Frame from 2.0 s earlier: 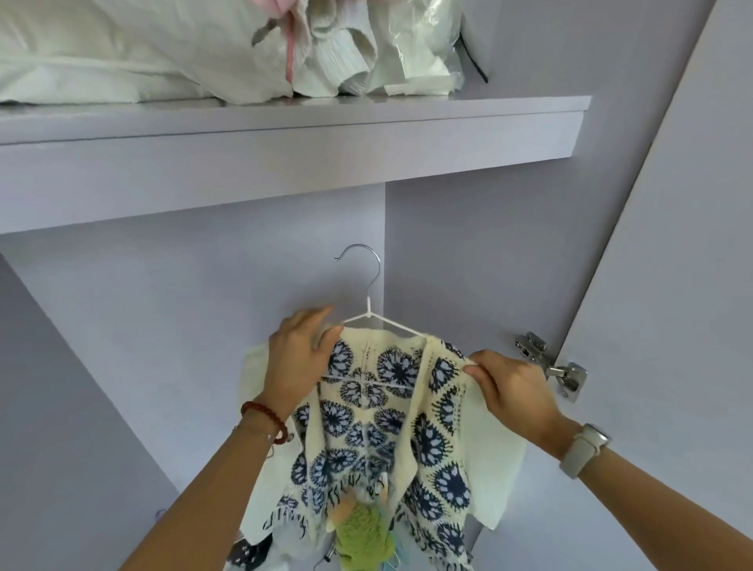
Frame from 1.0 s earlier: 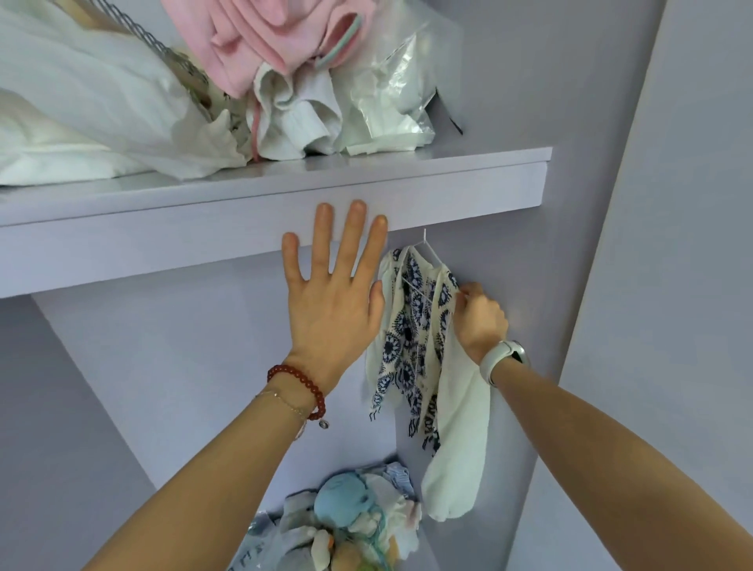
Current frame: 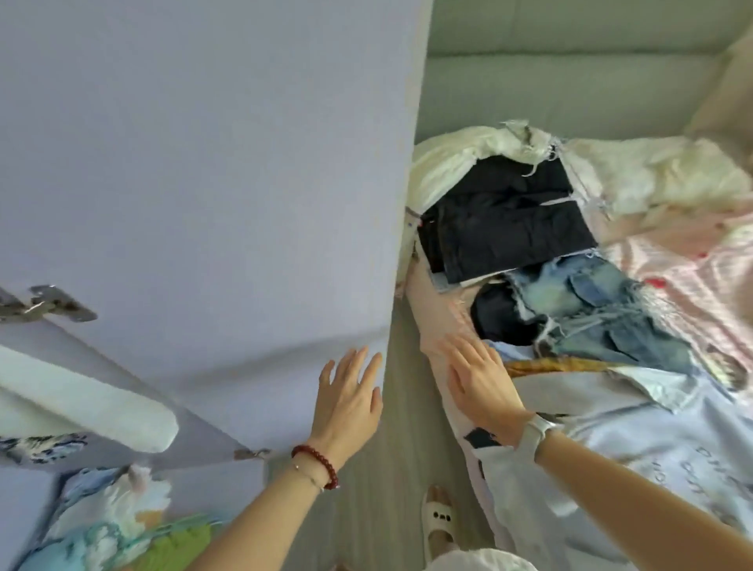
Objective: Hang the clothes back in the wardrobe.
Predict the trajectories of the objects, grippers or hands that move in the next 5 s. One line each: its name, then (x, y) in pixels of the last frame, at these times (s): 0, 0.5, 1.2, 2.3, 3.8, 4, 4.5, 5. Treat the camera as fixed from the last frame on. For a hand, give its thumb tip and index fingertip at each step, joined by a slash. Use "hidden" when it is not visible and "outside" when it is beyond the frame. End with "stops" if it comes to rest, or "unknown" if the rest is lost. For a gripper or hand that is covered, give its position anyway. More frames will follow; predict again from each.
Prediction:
frayed denim jacket: (594, 312) (594, 312) (574, 330) (634, 317) (506, 343) (449, 408) (279, 484) (42, 570)
left hand: (372, 407)/(374, 369) (548, 314)/(547, 295) (559, 335)/(554, 320) (612, 255)/(620, 235) (532, 282)/(524, 301) (418, 331)/(424, 348) outside outside
right hand: (448, 363)/(439, 348) (660, 340)/(659, 328) (675, 343)/(676, 350) outside/(736, 327) (611, 217)/(600, 231) (546, 269)/(545, 283) (327, 393)/(305, 381) outside

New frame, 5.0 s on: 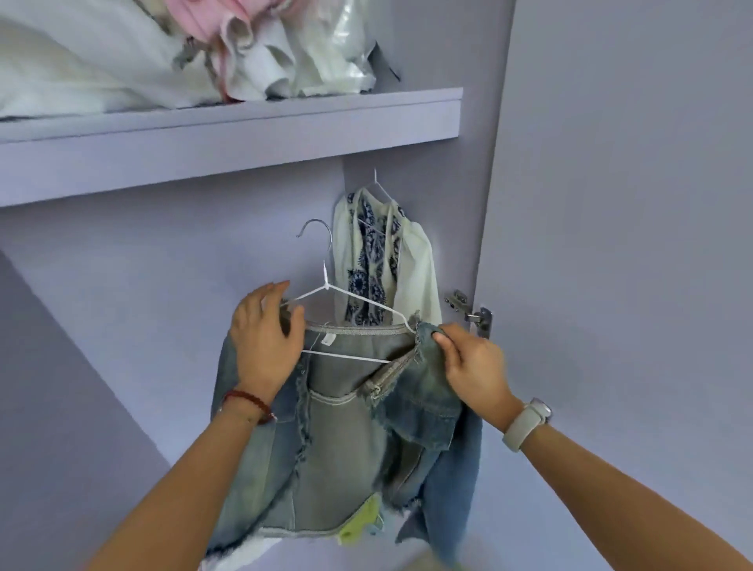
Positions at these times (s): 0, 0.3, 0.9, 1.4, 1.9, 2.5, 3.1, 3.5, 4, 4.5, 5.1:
frayed denim jacket: (353, 418) (362, 304) (388, 265) (416, 319) stops
black short-sleeved top: outside outside outside outside outside outside outside outside outside outside (400, 467)
left hand: (295, 305)/(288, 285) (311, 229)/(315, 194) (289, 195)/(288, 136) (332, 260)/(323, 210) outside/(584, 536) outside outside outside outside outside (314, 371)/(320, 360)
right hand: (439, 332)/(436, 334) (415, 252)/(413, 260) (397, 227)/(400, 234) (417, 282)/(419, 253) outside unknown

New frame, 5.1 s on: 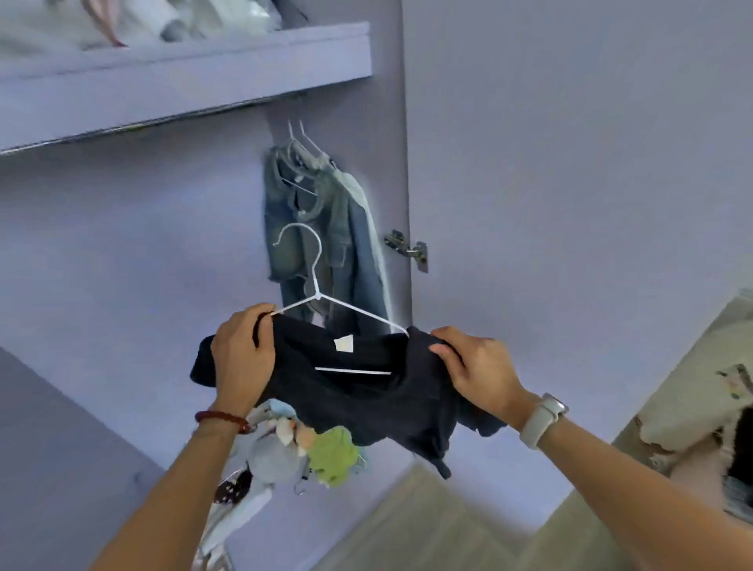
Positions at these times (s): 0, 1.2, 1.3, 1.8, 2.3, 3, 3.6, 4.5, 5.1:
black short-sleeved top: (359, 389) (309, 239) stops
left hand: (263, 316)/(269, 307) (203, 152)/(182, 82) (215, 164)/(194, 102) (401, 364)/(399, 333) outside outside outside outside (579, 481)/(554, 487)
right hand: (435, 342)/(430, 337) (309, 188)/(314, 173) (318, 189)/(319, 166) (483, 381)/(486, 349) outside outside outside outside outside

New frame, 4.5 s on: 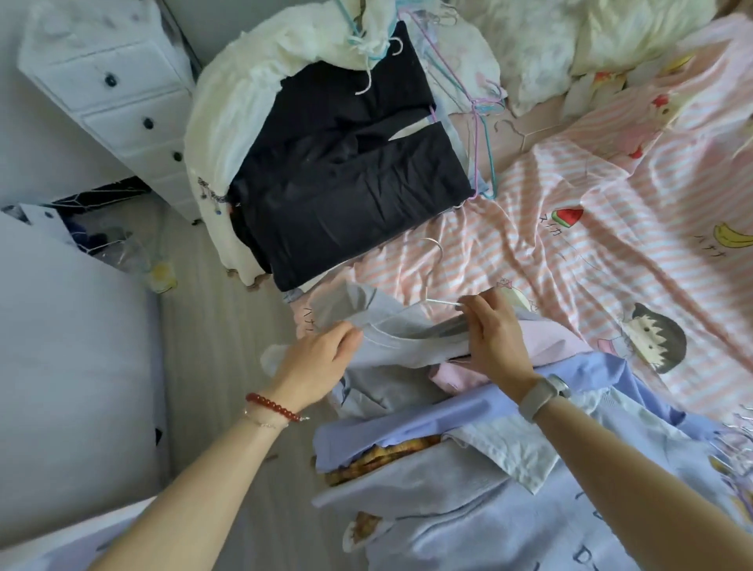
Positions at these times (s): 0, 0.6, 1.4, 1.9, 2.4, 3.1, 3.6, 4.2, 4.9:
gray T-shirt with small printed figures: (388, 347) (243, 523) outside outside outside outside stops
lavender collared sweater with black lettering: (541, 518) (541, 518) (541, 518) (541, 518) (541, 518) (541, 518) (541, 518) outside outside
left hand: (357, 329)/(355, 349) outside unknown
right hand: (469, 307)/(460, 307) (205, 540)/(221, 518) unknown

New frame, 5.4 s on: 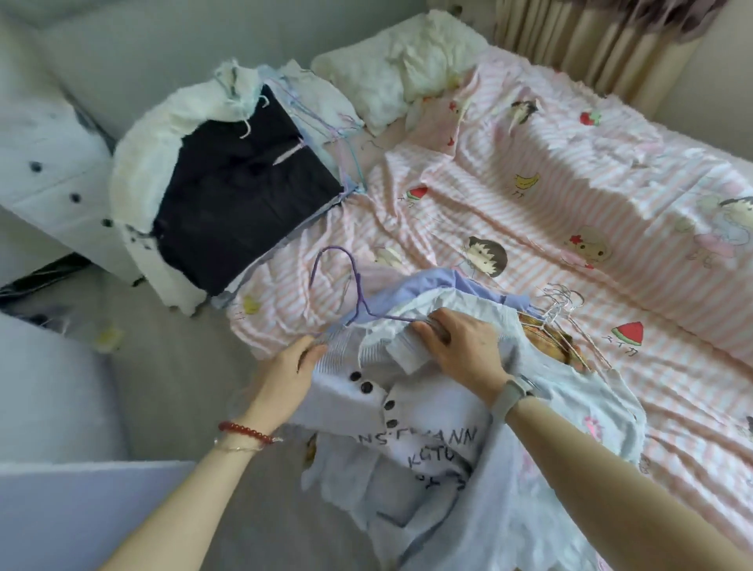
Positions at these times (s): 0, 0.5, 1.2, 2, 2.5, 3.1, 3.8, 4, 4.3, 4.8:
white T-shirt with pink paw prints: (565, 424) (565, 424) (565, 424) (565, 424) (565, 424) (565, 424) (565, 424) (565, 424) (565, 424) (465, 403)
left hand: (317, 346)/(317, 366) outside unknown
right hand: (418, 322)/(441, 340) outside unknown

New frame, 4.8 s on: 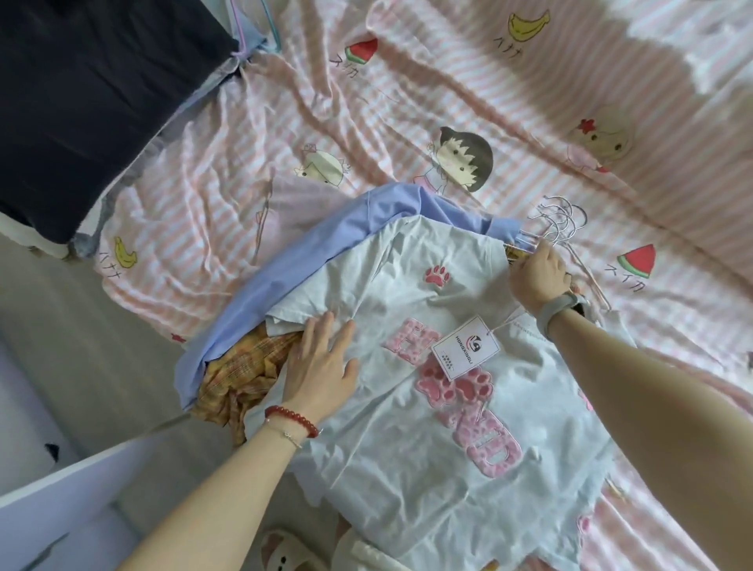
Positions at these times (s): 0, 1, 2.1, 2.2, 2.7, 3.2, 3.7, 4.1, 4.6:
white T-shirt with pink paw prints: (441, 389) (371, 483) hidden hidden hidden hidden hidden hidden hidden
left hand: (351, 354)/(349, 313) (266, 324)/(265, 331) unknown
right hand: (526, 261)/(541, 243) (362, 268)/(367, 269) unknown

